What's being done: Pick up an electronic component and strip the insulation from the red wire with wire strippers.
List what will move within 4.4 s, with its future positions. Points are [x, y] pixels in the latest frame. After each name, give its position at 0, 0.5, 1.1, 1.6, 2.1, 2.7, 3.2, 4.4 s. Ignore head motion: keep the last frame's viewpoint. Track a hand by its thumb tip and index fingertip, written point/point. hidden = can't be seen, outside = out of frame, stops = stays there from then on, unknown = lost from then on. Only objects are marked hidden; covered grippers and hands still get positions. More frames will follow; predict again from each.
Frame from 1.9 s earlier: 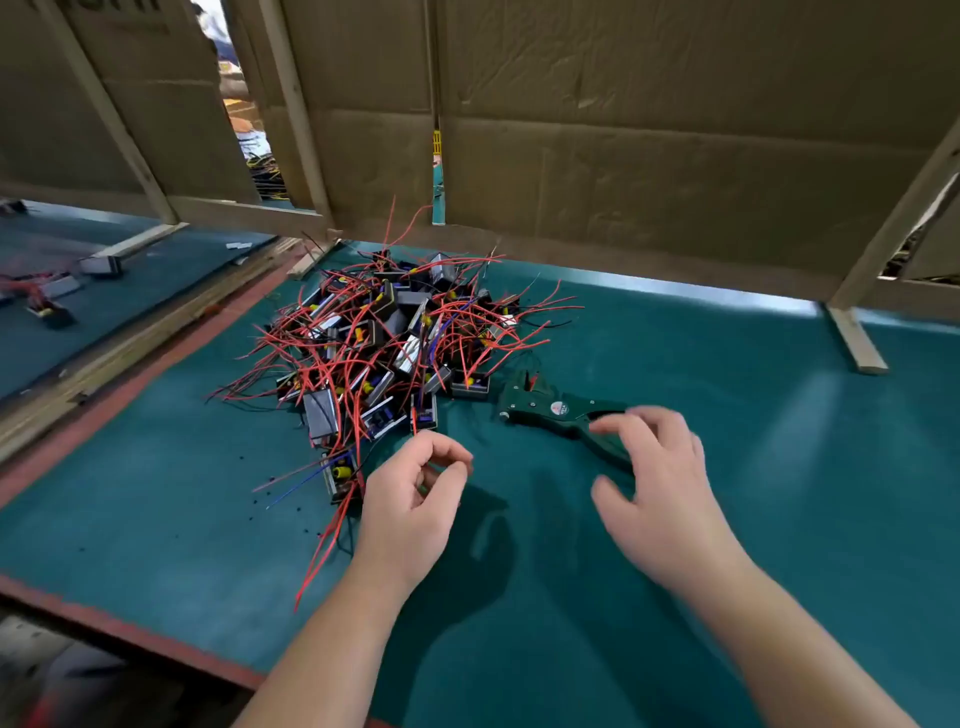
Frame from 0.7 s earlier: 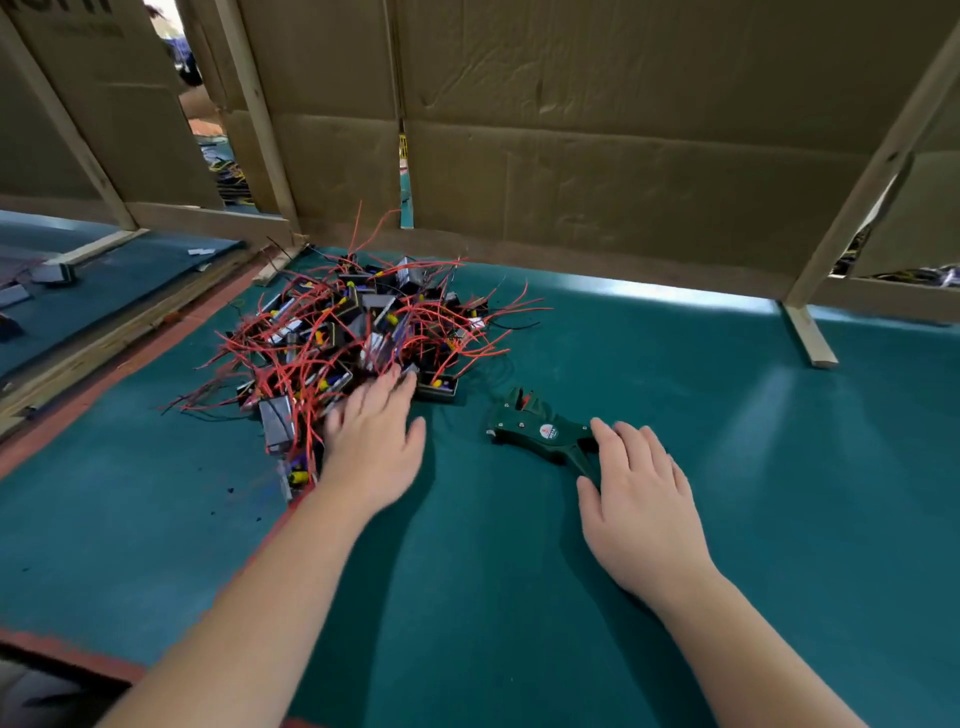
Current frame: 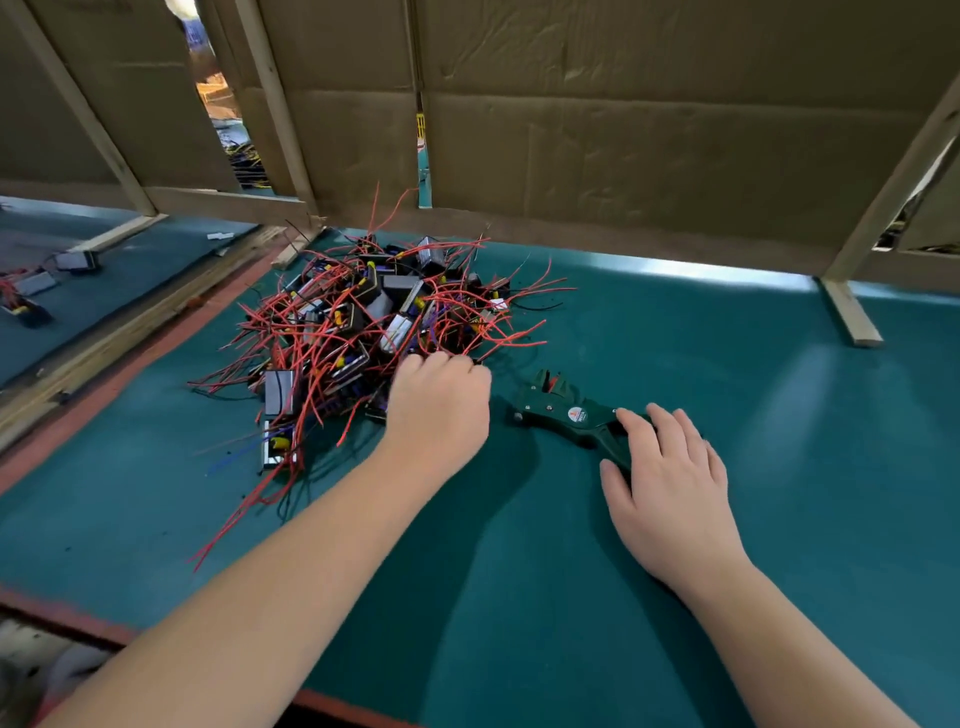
green wire stripper: [586, 420] [613, 413] [849, 279] [778, 249] [693, 272] [711, 257] [650, 340] [634, 330]
black box component with red and black wires: hidden hidden [548, 401] hidden hidden [558, 458] [551, 422] hidden
left hand: [469, 396]/[472, 384] [499, 361]/[495, 372] [547, 300]/[581, 306] [635, 394]/[626, 441] [621, 399]/[624, 444] [614, 397]/[613, 397] [584, 359]/[588, 355] [530, 326]/[543, 379]
right hand: [608, 458]/[624, 407] [586, 449]/[630, 405] [766, 372]/[719, 379] [703, 461]/[664, 388] [659, 463]/[630, 400] [662, 451]/[632, 399] [672, 481]/[622, 461] [707, 435]/[646, 461]

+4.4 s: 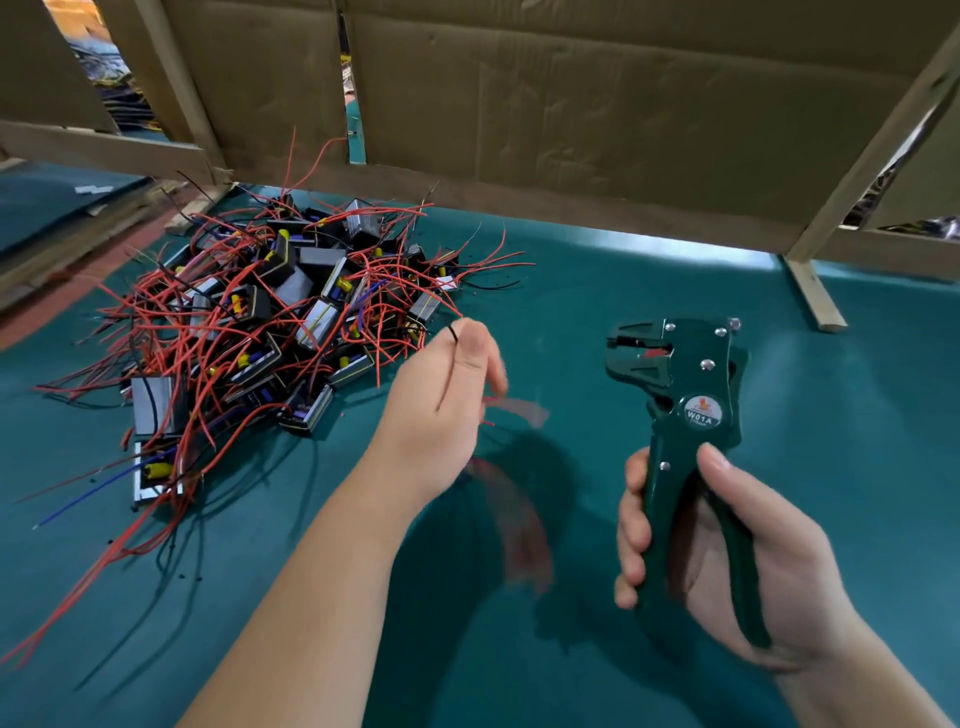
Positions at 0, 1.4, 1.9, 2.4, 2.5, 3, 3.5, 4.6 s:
green wire stripper: [693, 440] [658, 463] [660, 465] [664, 447] [666, 442] [755, 440] [612, 463] [768, 387]
black box component with red and black wires: hidden hidden hidden hidden hidden [480, 430] hidden [864, 401]
left hand: [480, 321]/[496, 384] [545, 355]/[543, 376] [550, 355]/[551, 378] [527, 348]/[540, 374] [536, 372]/[536, 392] [435, 332]/[478, 333] [528, 356]/[544, 343] [469, 387]/[444, 346]
right hand: [707, 477]/[622, 493] [648, 503]/[573, 509] [656, 495]/[578, 521] [633, 452]/[614, 511] [651, 440]/[617, 502] [683, 508]/[645, 421] [584, 529]/[566, 499] [725, 422]/[710, 412]

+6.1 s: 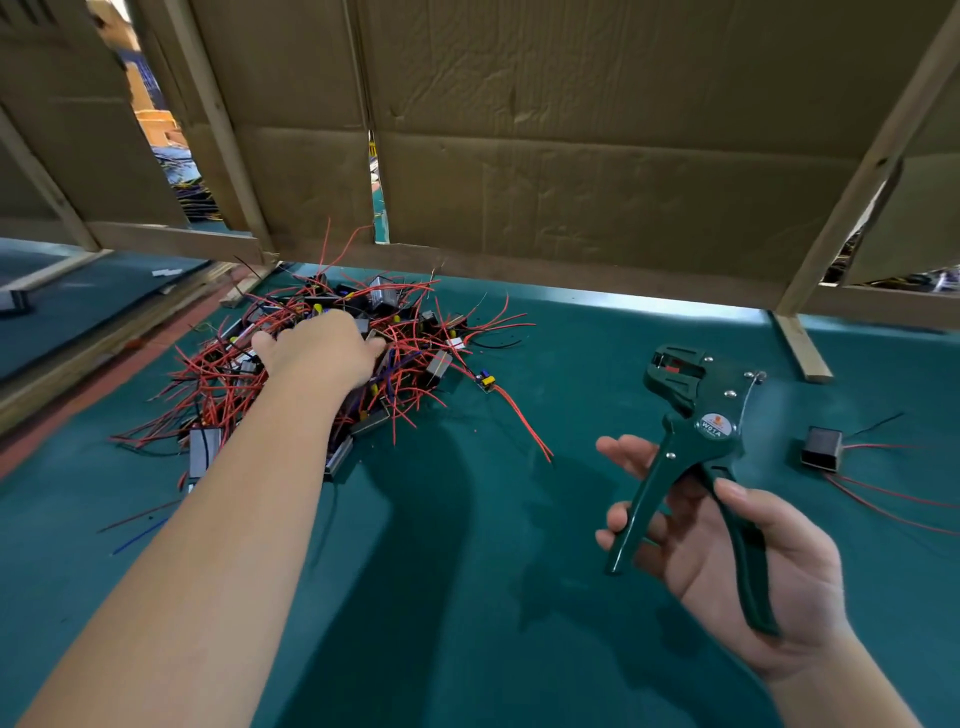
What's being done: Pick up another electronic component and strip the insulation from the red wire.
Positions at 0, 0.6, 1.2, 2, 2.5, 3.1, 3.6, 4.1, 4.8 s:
green wire stripper: [703, 449] [704, 450] [672, 448] [656, 452] [637, 481] [625, 496] [624, 497] [622, 498] [614, 496]
black box component with red and black wires: hidden [493, 302] [517, 403] [514, 440] [511, 468] hidden hidden hidden hidden
left hand: [383, 331]/[348, 367] [488, 299]/[488, 303] [539, 408]/[513, 386] [563, 427]/[571, 413] [540, 411]/[549, 422] [532, 422]/[533, 429] [527, 417]/[531, 422] [528, 417]/[533, 420] [530, 415]/[529, 406]
right hand: [720, 500]/[612, 453] [721, 501]/[613, 455] [664, 504]/[591, 438] [638, 507]/[569, 448] [642, 530]/[555, 500] [615, 532]/[550, 530] [614, 530]/[556, 538] [612, 531]/[557, 541] [608, 511]/[566, 550]

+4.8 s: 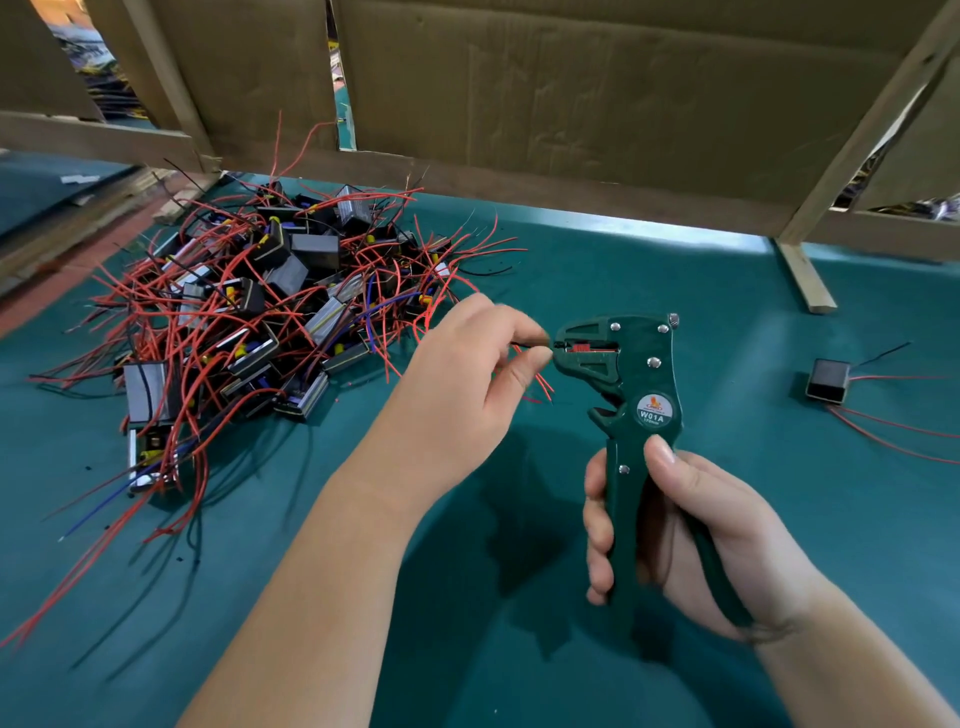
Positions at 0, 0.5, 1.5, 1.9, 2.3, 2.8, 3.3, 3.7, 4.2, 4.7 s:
green wire stripper: [646, 435] [675, 410] [649, 442] [643, 446] [671, 418] [637, 428] [692, 432] [736, 410] [846, 372] [822, 366]
black box component with red and black wires: hidden hidden hidden hidden hidden [561, 410] [640, 473] [668, 450] [769, 403] hidden
left hand: [540, 345]/[537, 335] [528, 346]/[540, 345] [539, 361]/[555, 356] [536, 363]/[540, 359] [538, 360]/[543, 342] [518, 325]/[536, 312] [407, 303]/[438, 312] [466, 292]/[526, 346] [490, 336]/[490, 391] [427, 335]/[421, 281]
right hand: [646, 453]/[584, 494] [686, 441]/[591, 438] [646, 485]/[575, 496] [642, 487]/[581, 505] [650, 420]/[611, 462] [624, 494]/[537, 446] [700, 499]/[582, 459] [740, 472]/[619, 433] [809, 436]/[731, 387] [775, 396]/[755, 376]

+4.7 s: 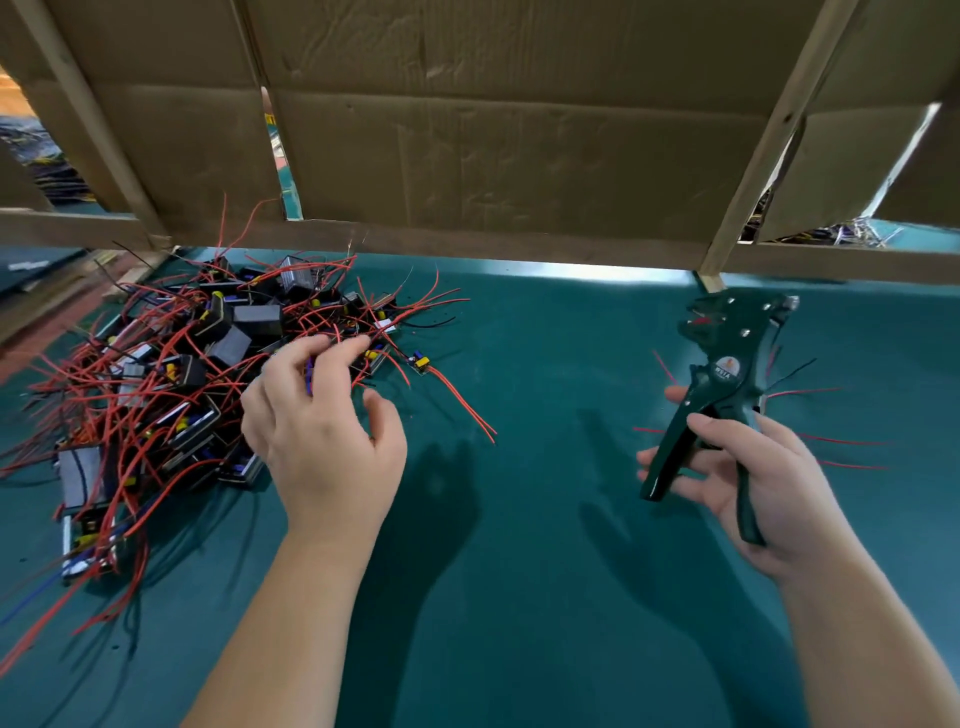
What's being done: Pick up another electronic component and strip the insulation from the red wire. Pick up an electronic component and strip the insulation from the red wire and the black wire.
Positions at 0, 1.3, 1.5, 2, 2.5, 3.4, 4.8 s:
green wire stripper: [725, 390] [697, 397] [641, 414] [576, 444] [591, 436] [614, 422] [591, 448]
black box component with red and black wires: hidden [396, 440] [417, 438] [432, 459] [444, 475] [432, 401] hidden
black box component with purple and red wires: [242, 465] [388, 479] [412, 487] hidden hidden [290, 445] [290, 445]
left hand: [362, 394]/[353, 343] [316, 344]/[316, 344] [326, 348]/[337, 336] [423, 461]/[475, 394] [405, 474]/[447, 451] [416, 423]/[435, 404] [469, 395]/[470, 408]
right hand: [689, 421]/[672, 403] [679, 425]/[625, 404] [658, 467]/[560, 432] [576, 505]/[515, 469] [583, 498]/[523, 463] [609, 488]/[528, 436] [590, 500]/[511, 475]

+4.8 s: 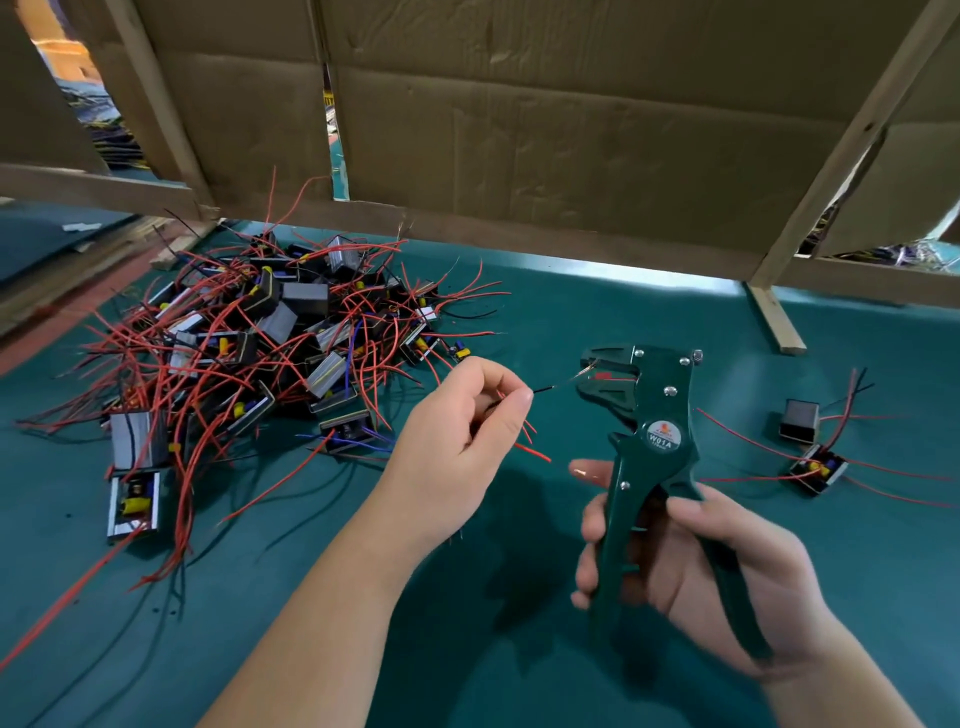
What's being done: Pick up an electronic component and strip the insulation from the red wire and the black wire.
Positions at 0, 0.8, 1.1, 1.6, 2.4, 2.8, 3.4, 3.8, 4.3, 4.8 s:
green wire stripper: [655, 458] [631, 484] [632, 484] [633, 484] [629, 473] [652, 459] [620, 483] [624, 488] [630, 472] [664, 450]
left hand: [525, 391]/[525, 404] [528, 397]/[533, 406] [529, 395]/[533, 404] [526, 397]/[533, 409] [504, 394]/[509, 373] [499, 380]/[515, 395] [525, 395]/[525, 395] [530, 400]/[529, 405] [516, 403]/[527, 410] [542, 416]/[559, 446]
right hand: [658, 512]/[562, 477] [621, 531]/[545, 515] [620, 532]/[545, 518] [620, 522]/[551, 524] [615, 485]/[587, 533] [666, 500]/[573, 480] [621, 522]/[530, 512] [619, 539]/[542, 531] [610, 480]/[584, 525] [644, 499]/[567, 438]

